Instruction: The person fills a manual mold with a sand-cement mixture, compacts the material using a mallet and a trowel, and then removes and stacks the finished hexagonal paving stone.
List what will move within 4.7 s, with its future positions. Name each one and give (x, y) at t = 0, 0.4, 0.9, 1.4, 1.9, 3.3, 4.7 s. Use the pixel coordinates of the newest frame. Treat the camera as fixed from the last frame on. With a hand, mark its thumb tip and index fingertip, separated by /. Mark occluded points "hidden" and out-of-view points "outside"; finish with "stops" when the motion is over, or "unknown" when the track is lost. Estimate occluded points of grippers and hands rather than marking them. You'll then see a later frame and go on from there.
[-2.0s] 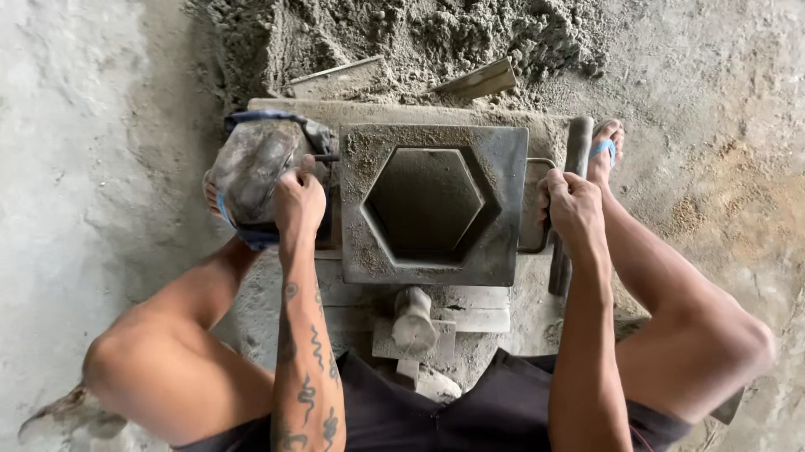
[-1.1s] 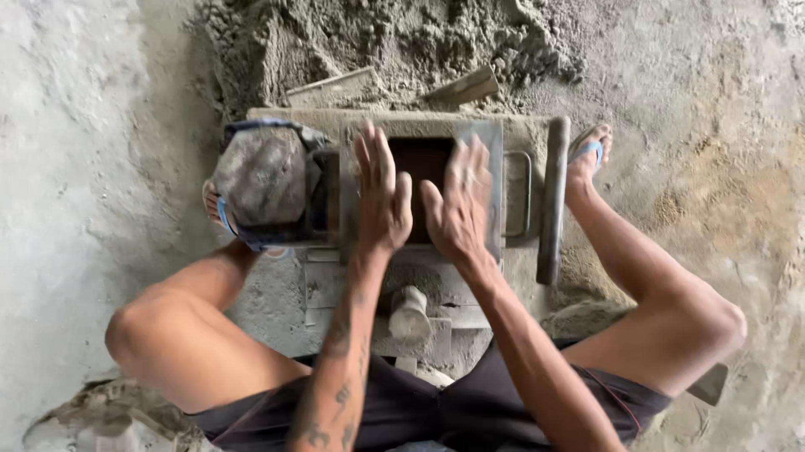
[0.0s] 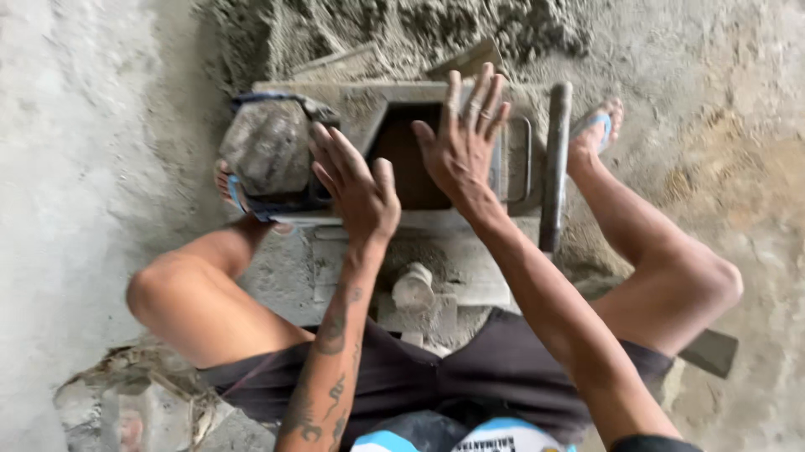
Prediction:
light-edged flat scraper: (333, 65) (333, 65) (339, 63) outside outside (366, 36) (351, 136)
dark brown flat scraper: (463, 62) (463, 62) (464, 50) outside (486, 6) (499, 51) (481, 113)
left hand: (380, 160)/(332, 132) (411, 145)/(392, 101) (359, 48)/(346, 33) outside outside/(387, 1) (377, 39)/(361, 5) (365, 149)/(341, 136)
right hand: (415, 119)/(457, 74) (405, 175)/(405, 156) (461, 39)/(458, 25) outside (489, 20)/(479, 8) (493, 62)/(491, 54) (496, 175)/(492, 145)

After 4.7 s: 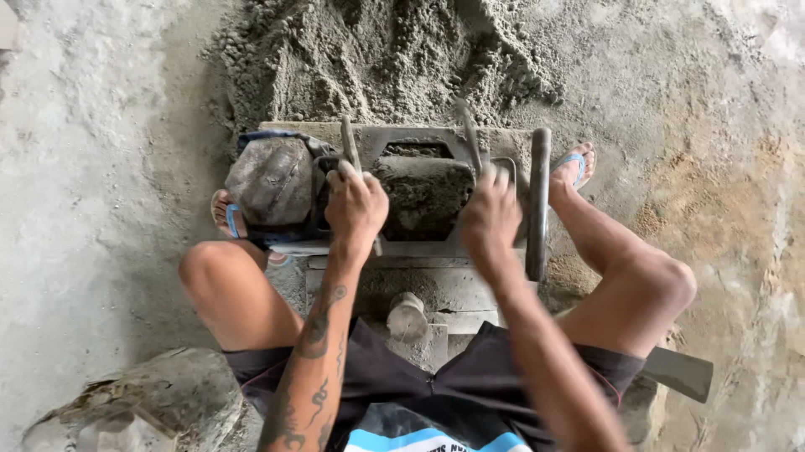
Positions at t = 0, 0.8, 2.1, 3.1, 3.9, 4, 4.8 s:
light-edged flat scraper: (353, 163) (360, 143) (342, 176) (357, 163) (357, 135) (349, 148) (351, 160)
dark brown flat scraper: (472, 144) (452, 180) (405, 115) (459, 154) (455, 176) (479, 126) (427, 143)
left hand: (366, 175)/(343, 164) (366, 154)/(376, 139) (351, 200)/(339, 191) (373, 176)/(354, 169) (359, 169)/(358, 147) (357, 180)/(350, 160) (357, 187)/(353, 179)
right hand: (485, 199)/(482, 173) (482, 175)/(468, 166) (445, 117)/(417, 101) (473, 202)/(476, 186) (484, 169)/(475, 163) (505, 151)/(497, 147) (461, 165)/(447, 155)

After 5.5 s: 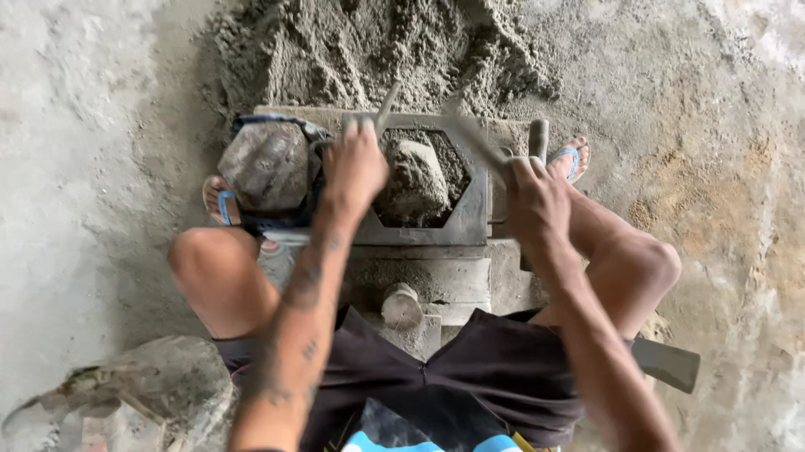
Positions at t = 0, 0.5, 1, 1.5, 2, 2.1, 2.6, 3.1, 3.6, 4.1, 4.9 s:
light-edged flat scraper: (381, 119) (355, 120) (351, 131) (345, 145) (345, 136) (345, 128) (370, 136) (364, 130) (338, 84) (355, 118) (354, 80)
dark brown flat scraper: (481, 144) (453, 162) (485, 81) (441, 123) (413, 95) (412, 85) (448, 118) (437, 149) (497, 91) (436, 119) (438, 83)
left hand: (371, 147)/(371, 133) (352, 134)/(363, 117) (354, 156)/(346, 146) (345, 154)/(338, 149) (346, 153)/(336, 141) (348, 148)/(338, 135) (364, 166)/(369, 158) (362, 158)/(354, 143) (337, 84)/(338, 81) (357, 118)/(351, 117) (371, 97)/(371, 94)
right hand: (509, 180)/(510, 181) (482, 157)/(479, 155) (519, 105)/(516, 97) (458, 103)/(446, 103) (441, 81)/(426, 73) (442, 79)/(436, 70) (473, 154)/(465, 140) (476, 163)/(461, 154) (509, 77)/(502, 76) (438, 105)/(440, 101) (433, 93)/(431, 87)

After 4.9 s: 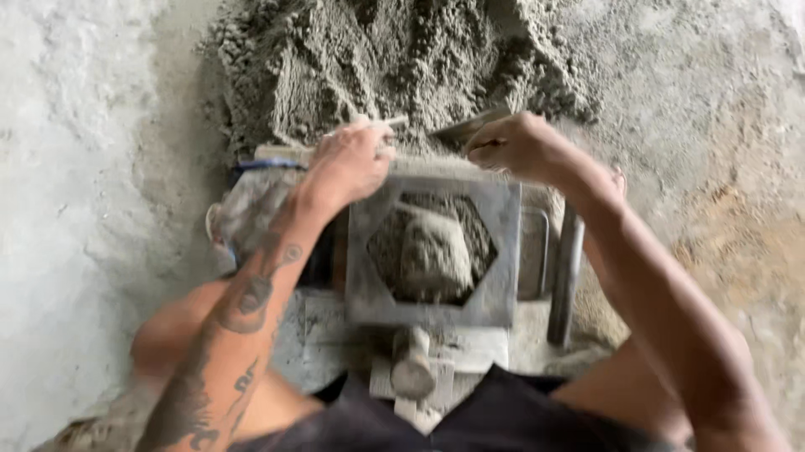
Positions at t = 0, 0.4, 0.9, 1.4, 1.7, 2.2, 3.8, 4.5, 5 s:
left hand: (390, 160)/(390, 149) (423, 234)/(430, 206) (413, 225)/(428, 191) (430, 225)/(437, 205) (415, 218)/(426, 199) (407, 228)/(422, 203) (492, 257)/(504, 220) (518, 338)/(519, 270) outside/(97, 431)
right hand: (463, 157)/(460, 145) (436, 234)/(444, 200) (455, 225)/(455, 196) (442, 227)/(439, 206) (456, 224)/(447, 206) (466, 224)/(445, 210) (597, 235)/(533, 204) (530, 324)/(510, 298) outside

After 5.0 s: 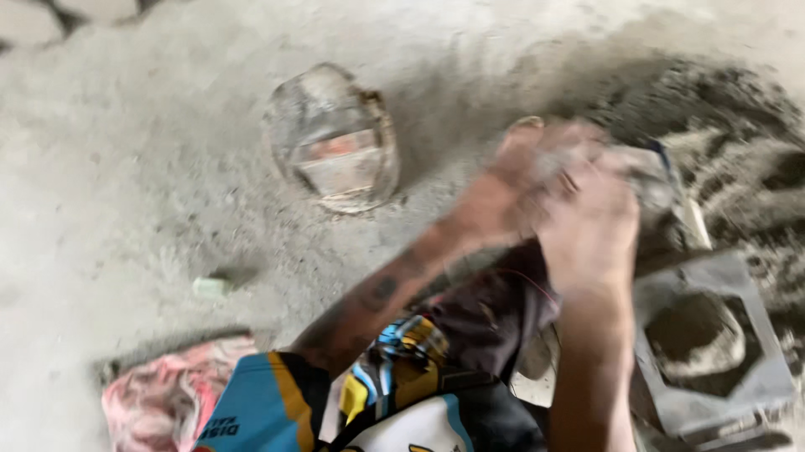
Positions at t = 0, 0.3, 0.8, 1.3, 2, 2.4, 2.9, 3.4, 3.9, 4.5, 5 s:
hexagonal press plate with handle: (337, 151) (353, 145) (367, 146) (596, 135) (686, 339) (660, 340) (659, 329) (657, 326) (675, 326) (660, 322) (664, 326)
thick metal rod: outside outside outside outside outside outside outside (694, 446) outside outside (700, 337)
left hand: (526, 172)/(558, 157) (340, 151)/(331, 131) (362, 156)/(352, 136) (625, 162)/(631, 113) (723, 358)/(749, 343) (720, 338)/(724, 341) (691, 354)/(708, 339) (673, 348)/(702, 333) (670, 326)/(733, 291) (653, 321)/(717, 288) (654, 315)/(715, 288)
right hand: (602, 169)/(566, 140) (366, 148)/(364, 124) (382, 138)/(375, 122) (657, 172)/(668, 127) (791, 362)/(755, 372) (755, 360)/(728, 375) (708, 441)/outside outside outside outside/(750, 394) (721, 352)/(667, 354)

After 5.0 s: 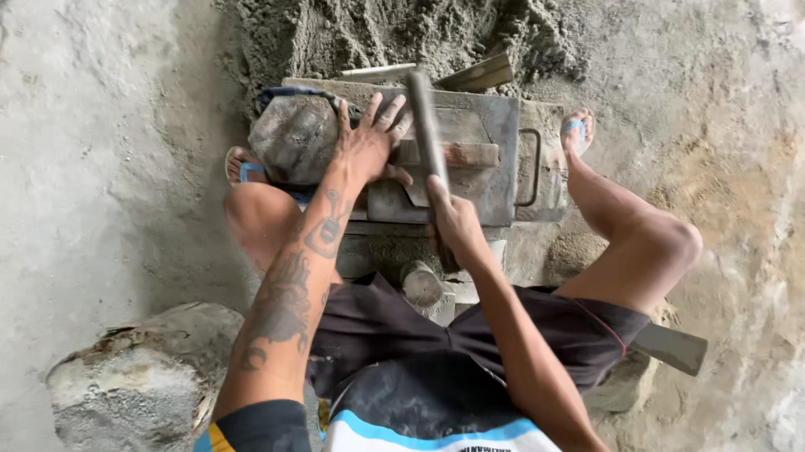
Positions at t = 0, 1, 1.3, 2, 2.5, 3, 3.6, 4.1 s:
hexagonal press plate with handle: (443, 157) (450, 147) (449, 158) (448, 149) (451, 153) (262, 99) (86, 404) (109, 402)
thick metal rod: (433, 169) (495, 181) (465, 196) (521, 185) stops
left hand: (414, 182)/(411, 115) (416, 183)/(426, 107) (415, 175)/(427, 107) (454, 165)/(450, 116) (433, 165)/(432, 140) (231, 95)/(243, 80) (102, 402)/(80, 402) (131, 390)/(97, 394)
right hand: (439, 174)/(431, 213) (501, 195)/(486, 237) (477, 195)/(463, 232) (526, 194)/(504, 225) (477, 167)/(477, 137) (324, 110)/(307, 46) (122, 387)/(85, 361) (119, 391)/(103, 359)

